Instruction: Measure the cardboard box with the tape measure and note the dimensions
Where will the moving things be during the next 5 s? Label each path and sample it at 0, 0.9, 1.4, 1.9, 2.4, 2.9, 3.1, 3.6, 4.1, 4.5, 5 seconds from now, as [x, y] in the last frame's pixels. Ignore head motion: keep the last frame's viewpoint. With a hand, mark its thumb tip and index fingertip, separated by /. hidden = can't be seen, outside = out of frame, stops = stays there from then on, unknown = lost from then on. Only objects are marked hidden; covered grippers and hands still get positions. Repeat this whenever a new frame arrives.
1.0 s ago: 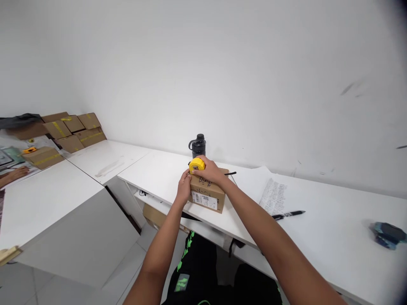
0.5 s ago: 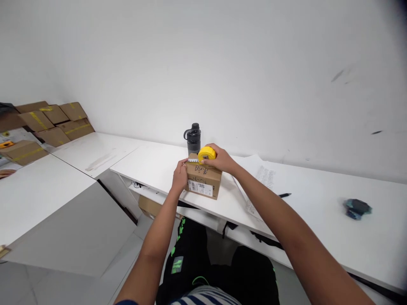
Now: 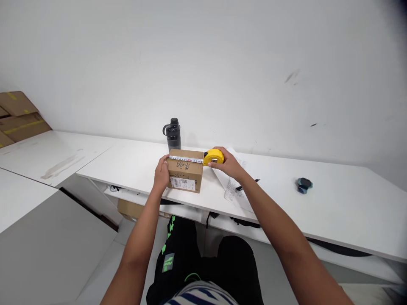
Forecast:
small cardboard box with yellow tape: [186, 170] [185, 171] [186, 172] [187, 172] [188, 171] [188, 173] [188, 172] [188, 172] [176, 174] [181, 178] [181, 175]
yellow tape measure: [214, 158] [213, 156] [218, 158] [212, 167] [213, 169] [208, 170] [208, 169] [209, 169] [216, 161] [206, 166] [205, 161]
right hand: [209, 164]/[211, 152] [207, 164]/[209, 151] [209, 161]/[218, 149] [206, 171]/[212, 160] [205, 173]/[212, 162] [202, 173]/[209, 161] [202, 172]/[209, 161] [202, 174]/[208, 162] [207, 168]/[217, 155] [199, 171]/[207, 158] [199, 169]/[202, 154]

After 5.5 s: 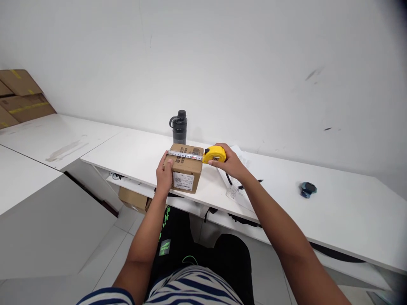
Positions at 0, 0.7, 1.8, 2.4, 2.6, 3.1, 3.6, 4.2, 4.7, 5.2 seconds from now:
yellow tape measure: [215, 154] [217, 156] [232, 181] [231, 180] [230, 180] [227, 178] [227, 179] [227, 181] stops
black pen: hidden hidden [262, 162] [266, 189] [263, 189] [264, 189] stops
left hand: [170, 160]/[167, 151] [170, 159]/[164, 150] [235, 184]/[227, 174] [233, 181]/[222, 174] [232, 180]/[223, 171] [226, 174]/[225, 166] [226, 174]/[226, 164] [225, 176]/[228, 167] [225, 176]/[228, 168] [231, 187]/[237, 176]
right hand: [209, 163]/[212, 148] [212, 162]/[218, 148] [266, 168]/[262, 166] [248, 180]/[245, 189] [246, 181]/[245, 190] [247, 182]/[246, 192] [248, 182]/[247, 192] [250, 183]/[250, 193] stops

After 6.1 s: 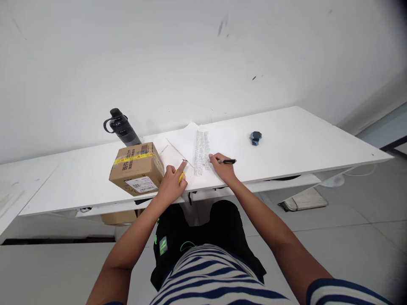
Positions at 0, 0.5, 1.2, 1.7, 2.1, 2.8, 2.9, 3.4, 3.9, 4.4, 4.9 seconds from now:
black pen: [225, 161] [212, 160] [214, 163] stops
left hand: [183, 179]/[184, 162] [183, 180]/[183, 163] [183, 180]/[171, 165] [183, 181]/[176, 169] [183, 181]/[176, 171] [184, 181]/[177, 173] [184, 181]/[177, 173] [184, 182]/[177, 174] [183, 181]/[180, 173] stops
right hand: [211, 156]/[212, 163] [217, 158]/[217, 145] [181, 164]/[176, 163] [182, 169]/[178, 171] stops

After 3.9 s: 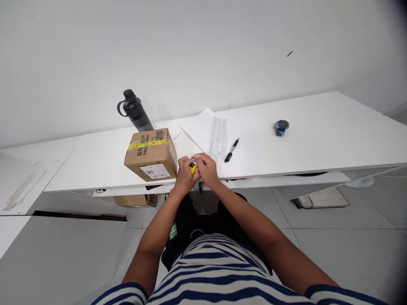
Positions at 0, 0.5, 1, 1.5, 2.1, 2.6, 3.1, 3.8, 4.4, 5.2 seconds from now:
small cardboard box with yellow tape: [151, 154] [151, 154] [151, 154] [151, 154] [151, 154] [151, 154] [151, 154] [151, 154] [157, 166] [176, 145]
yellow tape measure: [193, 168] [194, 168] [193, 169] [194, 168] [192, 167] [197, 179] [185, 203] [198, 215] [128, 142] [165, 122]
left hand: [196, 168]/[193, 160] [196, 168]/[195, 160] [195, 168]/[194, 161] [198, 168]/[195, 160] [199, 169]/[190, 161] [193, 174]/[180, 165] [174, 206]/[172, 190] [189, 224]/[185, 226] [136, 156]/[123, 147] [157, 136]/[153, 128]
right hand: [197, 157]/[192, 160] [197, 156]/[192, 160] [198, 157]/[191, 160] [199, 156]/[193, 156] [194, 164]/[191, 157] [201, 178]/[209, 162] [183, 215]/[185, 197] [193, 221]/[197, 206] [123, 151]/[125, 137] [163, 133]/[168, 121]

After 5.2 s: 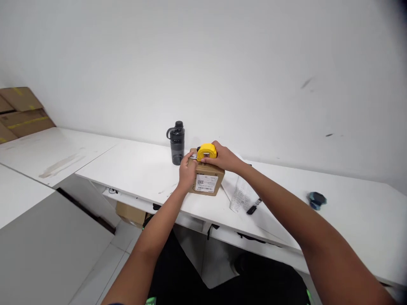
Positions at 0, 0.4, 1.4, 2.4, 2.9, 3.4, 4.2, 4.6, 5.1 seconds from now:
small cardboard box with yellow tape: [207, 175] [206, 170] hidden [200, 177] [202, 179] [198, 173] [189, 186] [189, 186] [187, 182]
yellow tape measure: [207, 152] [236, 154] [202, 141] [208, 168] [200, 155] [206, 141] [169, 165] [183, 167] [220, 168]
right hand: [202, 160]/[209, 152] [233, 161]/[236, 154] [200, 144]/[203, 134] [205, 170]/[203, 157] [198, 159]/[197, 150] [200, 143]/[205, 129] [169, 173]/[164, 160] [185, 175]/[177, 163] [223, 177]/[217, 168]

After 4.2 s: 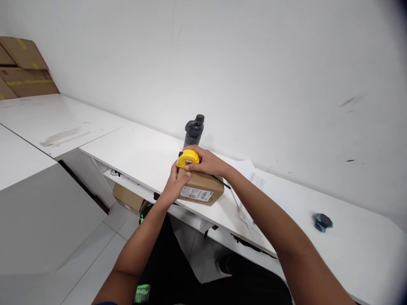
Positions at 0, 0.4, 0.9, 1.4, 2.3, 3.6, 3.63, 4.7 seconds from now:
small cardboard box with yellow tape: [200, 183] [200, 182] [198, 178] [198, 176] [200, 184] [197, 168] stops
yellow tape measure: [189, 158] [203, 163] [241, 171] [238, 170] [192, 159] [257, 178] [257, 179] [256, 183]
black pen: [266, 217] [266, 217] [266, 217] [266, 217] [266, 217] [292, 223] stops
left hand: [189, 172]/[181, 159] [186, 173]/[181, 159] [185, 171]/[181, 158] [185, 171]/[181, 157] [186, 172]/[162, 160] [260, 181]/[249, 167] [260, 181]/[249, 167] [259, 184]/[257, 173]
right hand: [188, 167]/[184, 152] [205, 172]/[197, 158] [243, 181]/[237, 170] [240, 181]/[234, 163] [191, 169]/[190, 154] [271, 203]/[265, 210] [268, 203]/[265, 213] [265, 207]/[266, 218]

